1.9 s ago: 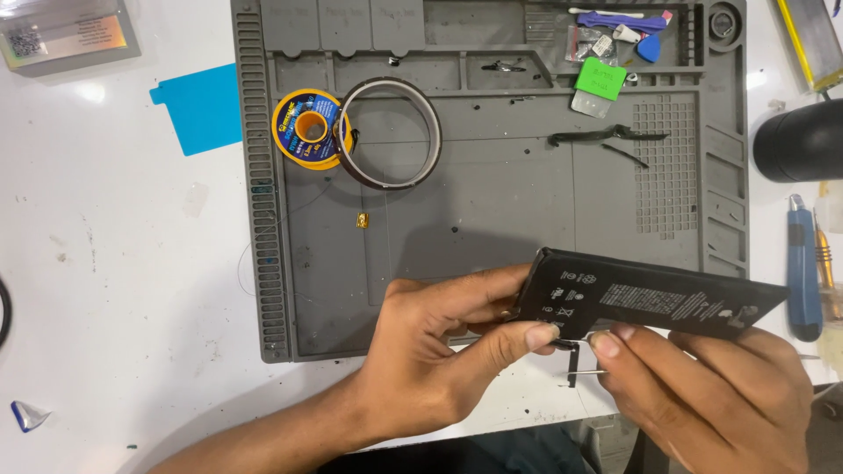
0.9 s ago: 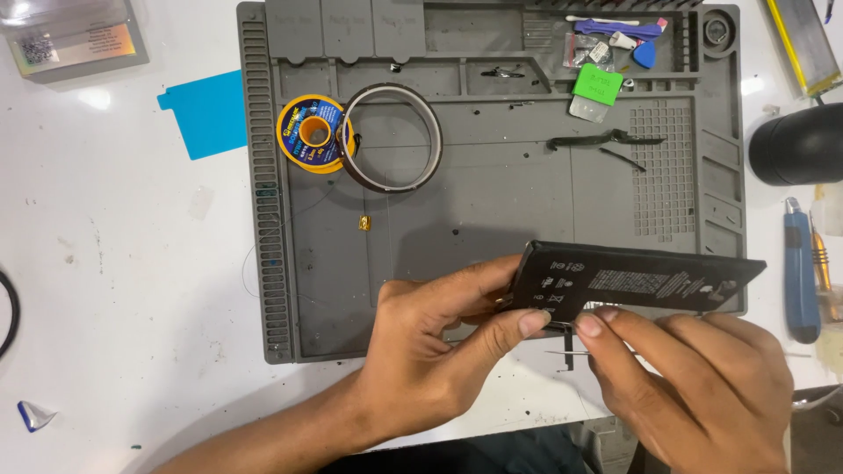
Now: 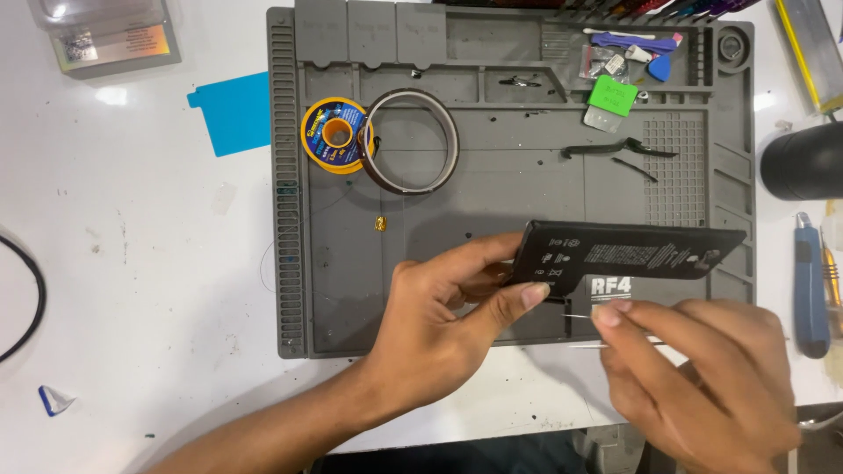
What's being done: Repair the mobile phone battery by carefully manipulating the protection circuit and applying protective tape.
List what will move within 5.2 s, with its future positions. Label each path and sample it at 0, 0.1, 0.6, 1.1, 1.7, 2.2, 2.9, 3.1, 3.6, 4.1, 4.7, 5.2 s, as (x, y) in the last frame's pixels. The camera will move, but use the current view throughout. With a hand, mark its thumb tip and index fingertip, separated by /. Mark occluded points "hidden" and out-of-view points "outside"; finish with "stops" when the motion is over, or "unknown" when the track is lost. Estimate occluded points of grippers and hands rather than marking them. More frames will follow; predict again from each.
black L-shaped phone battery: (606, 254) (608, 257) (615, 263) (608, 263) (593, 251) (566, 214) (585, 240) (580, 229) (585, 243) (577, 237) (583, 231) (575, 232)
metal tweezers: (665, 342) (649, 334) (657, 335) (650, 329) (637, 334) (679, 341) (610, 313) (618, 313) (610, 314) (602, 318) (610, 314) (598, 316)
left hand: (539, 292)/(545, 240) (541, 295)/(543, 244) (545, 302)/(549, 247) (539, 296)/(547, 243) (535, 292)/(543, 248) (515, 261)/(515, 233) (524, 271)/(536, 241) (516, 264)/(525, 231) (522, 272)/(536, 237) (512, 257)/(534, 237) (523, 267)/(537, 230) (515, 262)/(532, 223)
right hand: (636, 315)/(603, 316) (600, 302)/(584, 306) (604, 329)/(598, 311) (595, 310)/(587, 308) (591, 321)/(575, 318) (647, 309)/(649, 307) (599, 291)/(562, 290) (575, 299)/(566, 291) (583, 299)/(556, 297) (586, 311)/(552, 308) (583, 322)/(559, 295) (576, 316)/(546, 294)

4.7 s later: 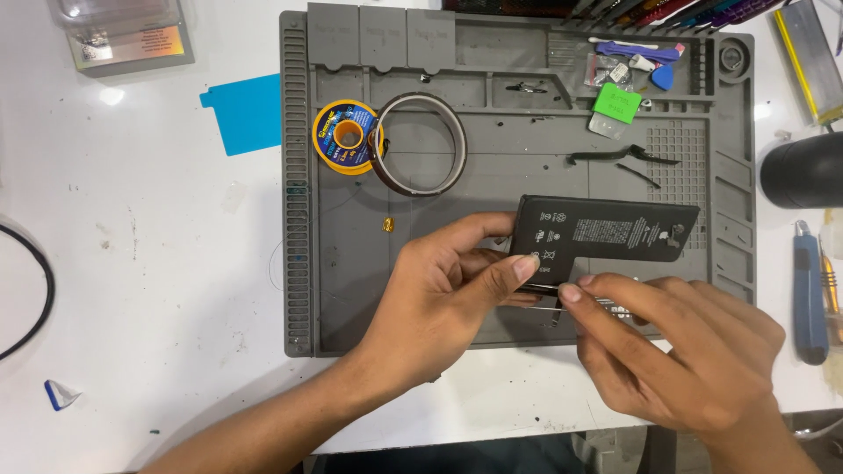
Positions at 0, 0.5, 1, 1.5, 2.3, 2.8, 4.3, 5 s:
black L-shaped phone battery: (591, 232) (584, 233) (578, 230) (573, 238) (571, 198) (522, 206) (510, 213) (504, 221)
metal tweezers: (616, 313) (605, 316) (602, 316) (604, 324) (621, 270) (600, 272) (618, 266) (612, 276)
left hand: (533, 266)/(546, 231) (525, 261)/(541, 224) (521, 256)/(533, 230) (524, 259)/(532, 250) (516, 247)/(517, 221) (523, 261)/(490, 224) (520, 264)/(496, 231) (525, 273)/(500, 234)
right hand: (590, 322)/(567, 295) (583, 315)/(554, 294) (579, 310)/(549, 295) (575, 312)/(550, 305) (591, 264)/(598, 243) (559, 268)/(557, 265) (584, 274)/(582, 274) (568, 284)/(568, 282)

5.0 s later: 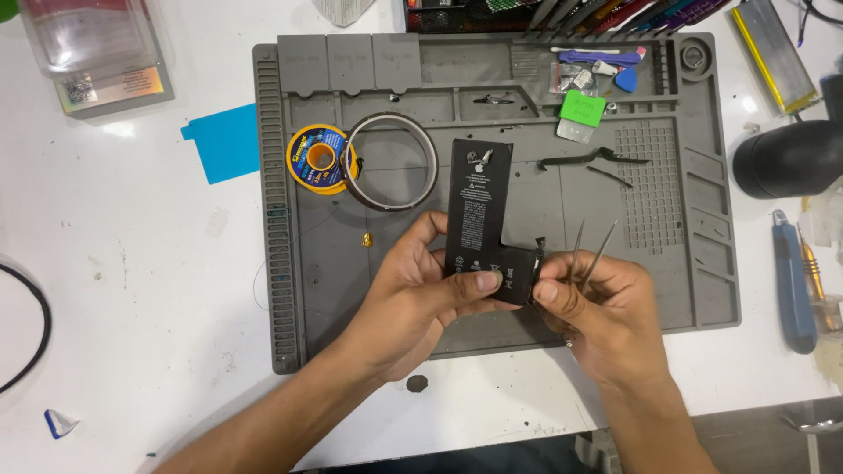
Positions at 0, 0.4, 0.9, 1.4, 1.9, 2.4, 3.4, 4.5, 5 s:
black L-shaped phone battery: (473, 229) (462, 231) (436, 228) (432, 236) (427, 239) (438, 252) stops
metal tweezers: (582, 276) (586, 285) (567, 292) (557, 294) (553, 290) (599, 284) (552, 296) (555, 297) (561, 293)
left hand: (491, 279)/(469, 242) (493, 276)/(474, 229) (482, 269)/(463, 222) (480, 270)/(458, 222) (477, 270)/(481, 228) (492, 284)/(497, 236) (499, 278)/(517, 238) (496, 276)/(486, 236) (495, 279)/(475, 232)
right hand: (540, 287)/(541, 285) (536, 277)/(542, 260) (536, 275)/(554, 244) (534, 277)/(543, 253) (549, 272)/(543, 252) (575, 257)/(578, 242) (565, 266)/(547, 254) (578, 276)/(546, 260) (559, 271)/(557, 259)

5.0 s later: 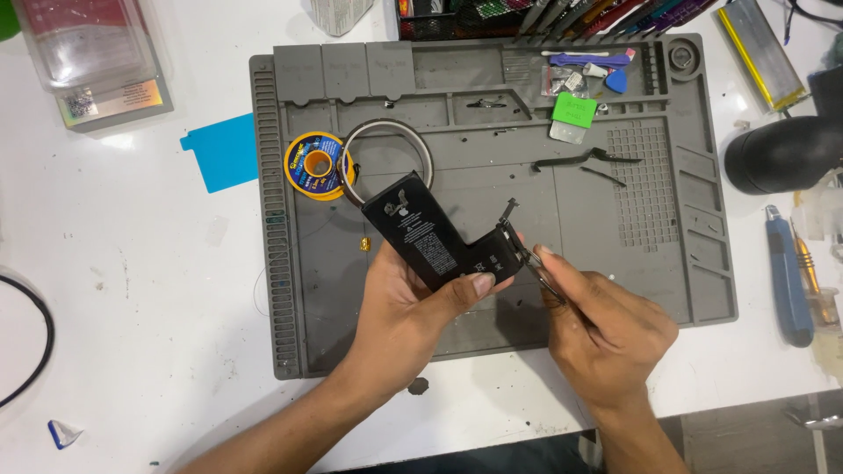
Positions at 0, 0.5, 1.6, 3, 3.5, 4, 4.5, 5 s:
black L-shaped phone battery: (436, 254) (437, 257) (440, 256) (446, 264) (445, 265) (446, 268) (449, 273) (444, 265)
metal tweezers: (556, 291) (567, 291) (583, 278) (555, 287) (558, 292) (558, 293) (570, 297) (574, 290)
left hand: (490, 278)/(469, 232) (486, 271)/(465, 236) (488, 273)/(461, 238) (492, 281)/(469, 239) (494, 284)/(473, 246) (502, 285)/(507, 243) (503, 291)/(493, 256) (496, 283)/(478, 242)
right hand: (554, 270)/(551, 258) (545, 274)/(550, 251) (554, 269)/(567, 237) (536, 278)/(550, 253) (535, 270)/(541, 251) (539, 270)/(550, 255) (544, 277)/(548, 259) (549, 277)/(565, 252)

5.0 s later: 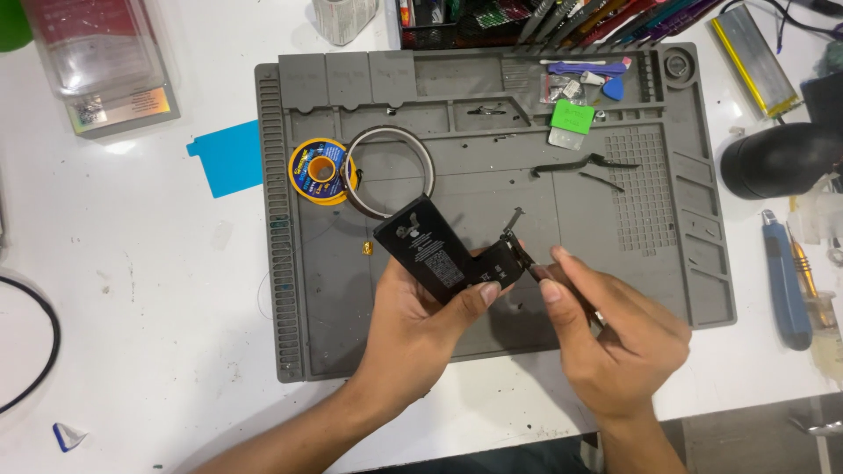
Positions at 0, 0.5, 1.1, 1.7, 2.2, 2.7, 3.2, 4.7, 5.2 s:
black L-shaped phone battery: (445, 269) (449, 272) (450, 266) (450, 258) (456, 260) (453, 264) (454, 269) (453, 272) (463, 278)
metal tweezers: (573, 292) (565, 300) (563, 303) (571, 313) (582, 322) (584, 298) (568, 292) (630, 285) (608, 310)
left hand: (497, 285)/(478, 246) (498, 293)/(475, 256) (497, 291)/(471, 252) (494, 296)/(473, 245) (495, 301)/(506, 253) (496, 291)/(503, 249) (498, 294)/(506, 251) (500, 316)/(513, 271) (509, 321)/(522, 280)
right hand: (548, 280)/(564, 255) (543, 278)/(546, 265) (546, 281)/(541, 260) (559, 289)/(546, 261) (568, 291)/(541, 272) (558, 289)/(575, 257) (542, 276)/(550, 262) (606, 258)/(618, 295) (564, 287)/(557, 300)

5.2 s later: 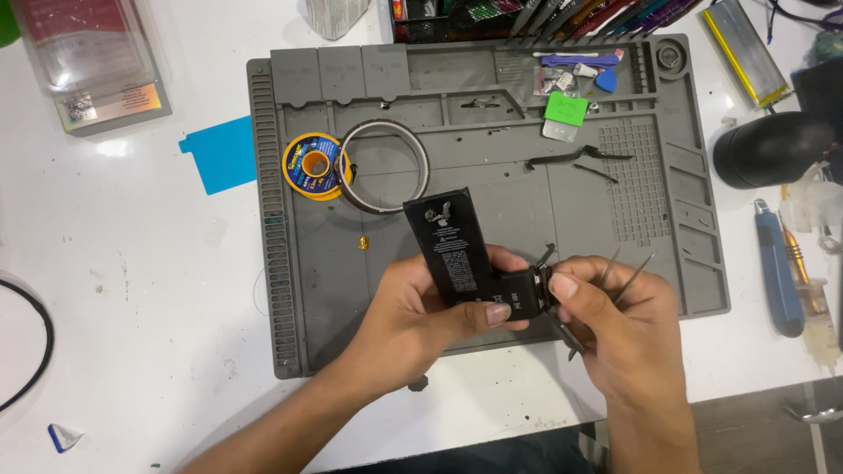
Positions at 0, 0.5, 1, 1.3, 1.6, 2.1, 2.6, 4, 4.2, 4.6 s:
black L-shaped phone battery: (461, 271) (469, 274) (470, 279) (471, 279) (470, 279) (516, 249) (505, 228) (508, 272) (493, 272) (504, 329)
metal tweezers: (606, 300) (599, 310) (601, 318) (603, 317) (601, 317) (594, 304) (572, 314) (558, 286) (561, 288) (585, 286)
left hand: (508, 312)/(520, 271) (498, 323)/(512, 252) (501, 329)/(519, 256) (501, 329)/(519, 259) (503, 331)/(519, 260) (507, 285)/(473, 220) (498, 279)/(506, 262) (485, 257)/(484, 254) (478, 255)/(478, 257) (486, 266)/(493, 268)
right hand: (562, 278)/(556, 292) (560, 305)/(561, 322) (564, 315)/(561, 327) (565, 316)/(561, 325) (567, 316)/(559, 320) (546, 278)/(539, 287) (525, 281)/(516, 290) (528, 297)/(517, 267) (518, 296)/(522, 275) (559, 283)/(555, 276)

